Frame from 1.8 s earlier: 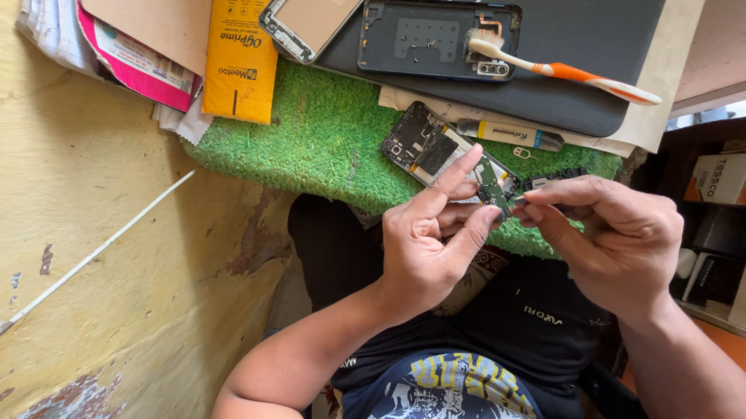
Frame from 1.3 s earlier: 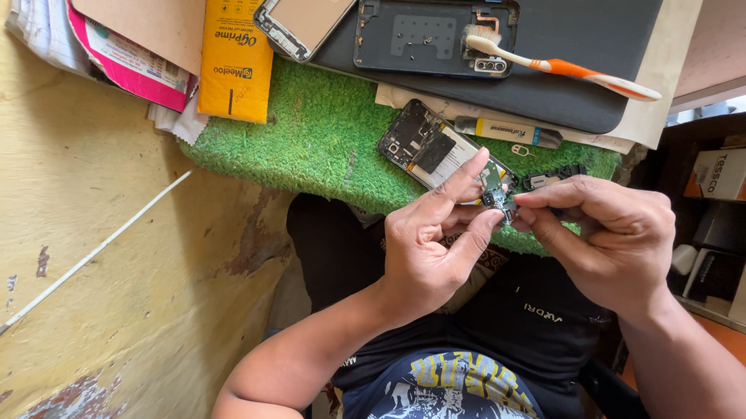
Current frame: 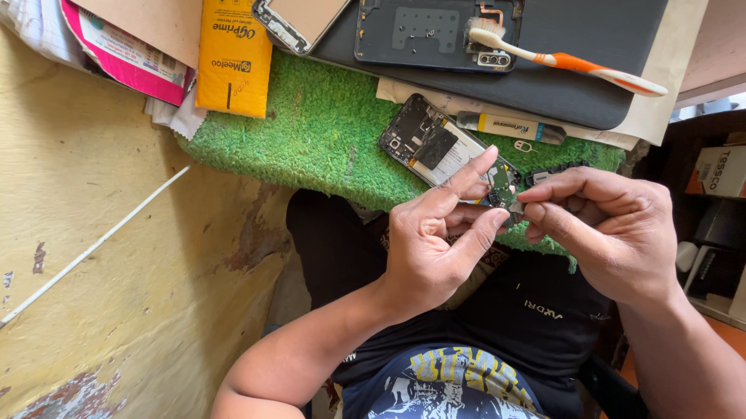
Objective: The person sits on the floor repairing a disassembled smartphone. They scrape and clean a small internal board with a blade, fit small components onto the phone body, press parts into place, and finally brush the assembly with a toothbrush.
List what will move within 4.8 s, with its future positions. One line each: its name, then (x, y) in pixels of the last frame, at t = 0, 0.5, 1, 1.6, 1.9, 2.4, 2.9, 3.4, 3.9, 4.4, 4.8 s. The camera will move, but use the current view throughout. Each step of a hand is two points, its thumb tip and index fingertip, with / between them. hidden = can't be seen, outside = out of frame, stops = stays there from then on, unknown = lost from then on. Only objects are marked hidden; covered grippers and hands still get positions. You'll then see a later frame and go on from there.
small green circuit board: (504, 190) (504, 190) (494, 185) (496, 191) (495, 190) (492, 184) (489, 183) (490, 183) (492, 183) stops
small metal blade with dark grip: (518, 206) (517, 207) (528, 205) (521, 221) (519, 219) (520, 217) (519, 215) (518, 213) (529, 218) (539, 224) (540, 226)
left hand: (498, 220)/(490, 152) (499, 220)/(491, 154) (488, 203)/(481, 139) (485, 207)/(484, 148) (487, 204)/(483, 145) (487, 206)/(476, 141) (489, 209)/(474, 140) (487, 205)/(474, 140) (490, 208)/(477, 141) (495, 214)/(474, 153) (495, 214)/(477, 157)
right hand: (533, 209)/(530, 194) (535, 210)/(531, 195) (546, 202)/(552, 180) (523, 221)/(533, 219) (526, 224)/(531, 217) (528, 220)/(533, 216) (531, 222)/(527, 220) (519, 223)/(516, 221) (540, 199)/(551, 189) (527, 218)/(535, 206) (526, 219)/(537, 208)

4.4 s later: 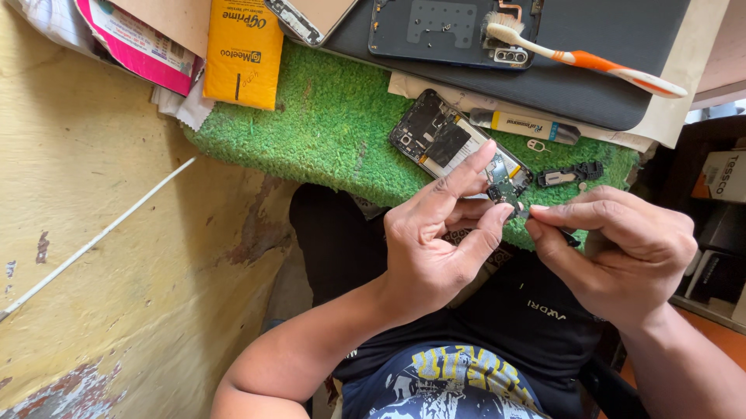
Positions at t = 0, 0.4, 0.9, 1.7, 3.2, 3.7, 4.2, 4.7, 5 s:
small green circuit board: (502, 186) (505, 188) (511, 194) (510, 193) (519, 199) (521, 200) (518, 199) (482, 156) (493, 167)
small metal blade with dark grip: (548, 225) (549, 227) (548, 230) (563, 210) (540, 198) (536, 204) (569, 175) (557, 149) (569, 154)
left hand: (504, 214)/(485, 151) (504, 214)/(488, 156) (508, 219)/(496, 167) (508, 223)/(495, 156) (513, 225)/(510, 159) (516, 230)/(512, 170) (512, 225)/(510, 162) (477, 180)/(472, 132) (496, 197)/(488, 137)
right hand: (536, 218)/(545, 207) (535, 220)/(547, 208) (532, 218)/(550, 209) (553, 207)/(570, 196) (546, 203)/(550, 191) (544, 207)/(551, 198) (582, 183)/(596, 171) (574, 138)/(583, 130) (529, 198)/(536, 173)

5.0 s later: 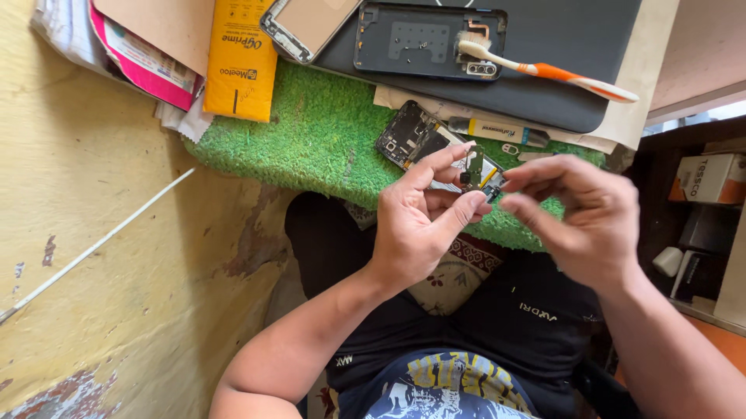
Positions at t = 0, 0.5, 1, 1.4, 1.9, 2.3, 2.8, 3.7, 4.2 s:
small green circuit board: (473, 172) (475, 187) (472, 200) (485, 210) (503, 192) (512, 181) (489, 197) stops
left hand: (477, 200)/(468, 145) (466, 182)/(475, 148) (466, 180)/(474, 153) (478, 192)/(477, 165) (493, 207)/(493, 177) (461, 174)/(472, 157) (466, 190)/(479, 176) stops
right hand: (509, 201)/(514, 176) (486, 228)/(494, 168) (496, 222)/(499, 169) (464, 226)/(495, 194) (511, 199)/(506, 188) (521, 190)/(518, 183) (517, 222)/(493, 203) (515, 228)/(494, 207) (508, 223)/(490, 206)

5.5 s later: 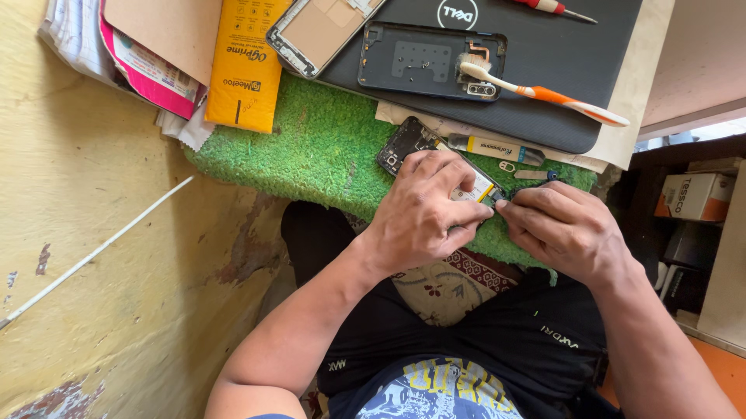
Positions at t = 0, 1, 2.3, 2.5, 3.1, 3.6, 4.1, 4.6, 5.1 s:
left hand: (476, 226)/(486, 212) (478, 225)/(481, 208) (483, 225)/(483, 210) (484, 225)/(483, 210) (484, 226)/(486, 208) (486, 226)/(486, 210) (487, 224)/(488, 208) (476, 251)/(496, 163) (459, 244)/(484, 161)
right hand: (508, 220)/(498, 203) (506, 213)/(497, 192) (530, 193)/(523, 185) (532, 193)/(521, 185) (524, 197)/(515, 188) (516, 206)/(511, 190) (523, 196)/(514, 187) (527, 197)/(518, 189) (525, 191)/(518, 184)

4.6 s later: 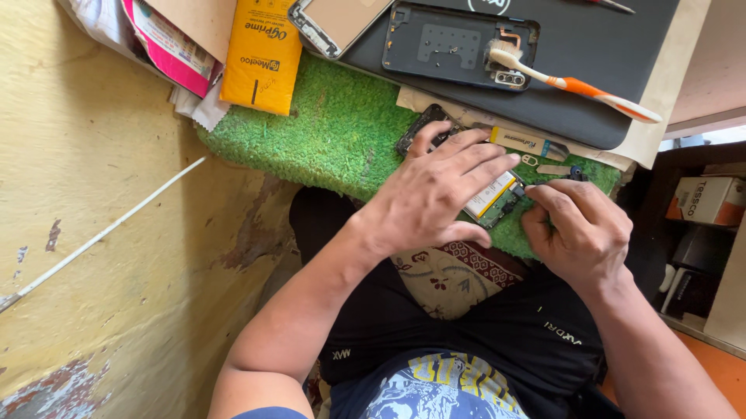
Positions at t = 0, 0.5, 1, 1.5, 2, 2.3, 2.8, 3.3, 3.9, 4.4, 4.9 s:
small green circuit board: (502, 206) (502, 206) (537, 201) (561, 197) (555, 217) (559, 222) (558, 228) stops
opened phone body with battery: (460, 165) (458, 173) (472, 186) (505, 229) (506, 241) (508, 244) stops
left hand: (487, 247)/(514, 157) (469, 239)/(500, 155) (499, 235)/(513, 153) (507, 191)/(513, 173) (500, 204)/(502, 197) (504, 207)/(504, 196) (504, 211)/(504, 201) (501, 216)/(503, 204) stops
right hand: (541, 194)/(533, 185) (541, 188)/(534, 180) (517, 208)/(538, 167) (530, 209)/(536, 167) (523, 228)/(533, 183) (524, 234)/(537, 191) (524, 239)/(536, 194) stops

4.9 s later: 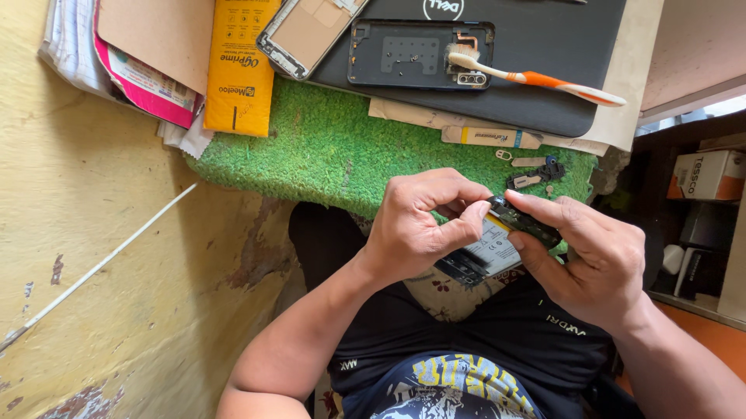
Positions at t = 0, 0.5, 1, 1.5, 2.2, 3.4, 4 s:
small green circuit board: (523, 221) (520, 220) (516, 219) (513, 218) (525, 212) (503, 228) (504, 235)
small metal blade with dark grip: (533, 162) (533, 162) (533, 162) (533, 162) (533, 162) hidden (526, 209)
opened phone body with battery: (491, 241) (488, 243) (484, 245) (480, 229) (488, 240) (456, 243) (459, 246)
right hand: (513, 233)/(516, 191) (512, 237)/(527, 201) (508, 237)/(526, 210) (512, 233)/(533, 221) (520, 230)/(552, 198) (536, 159)/(533, 153) (522, 212)/(521, 197)

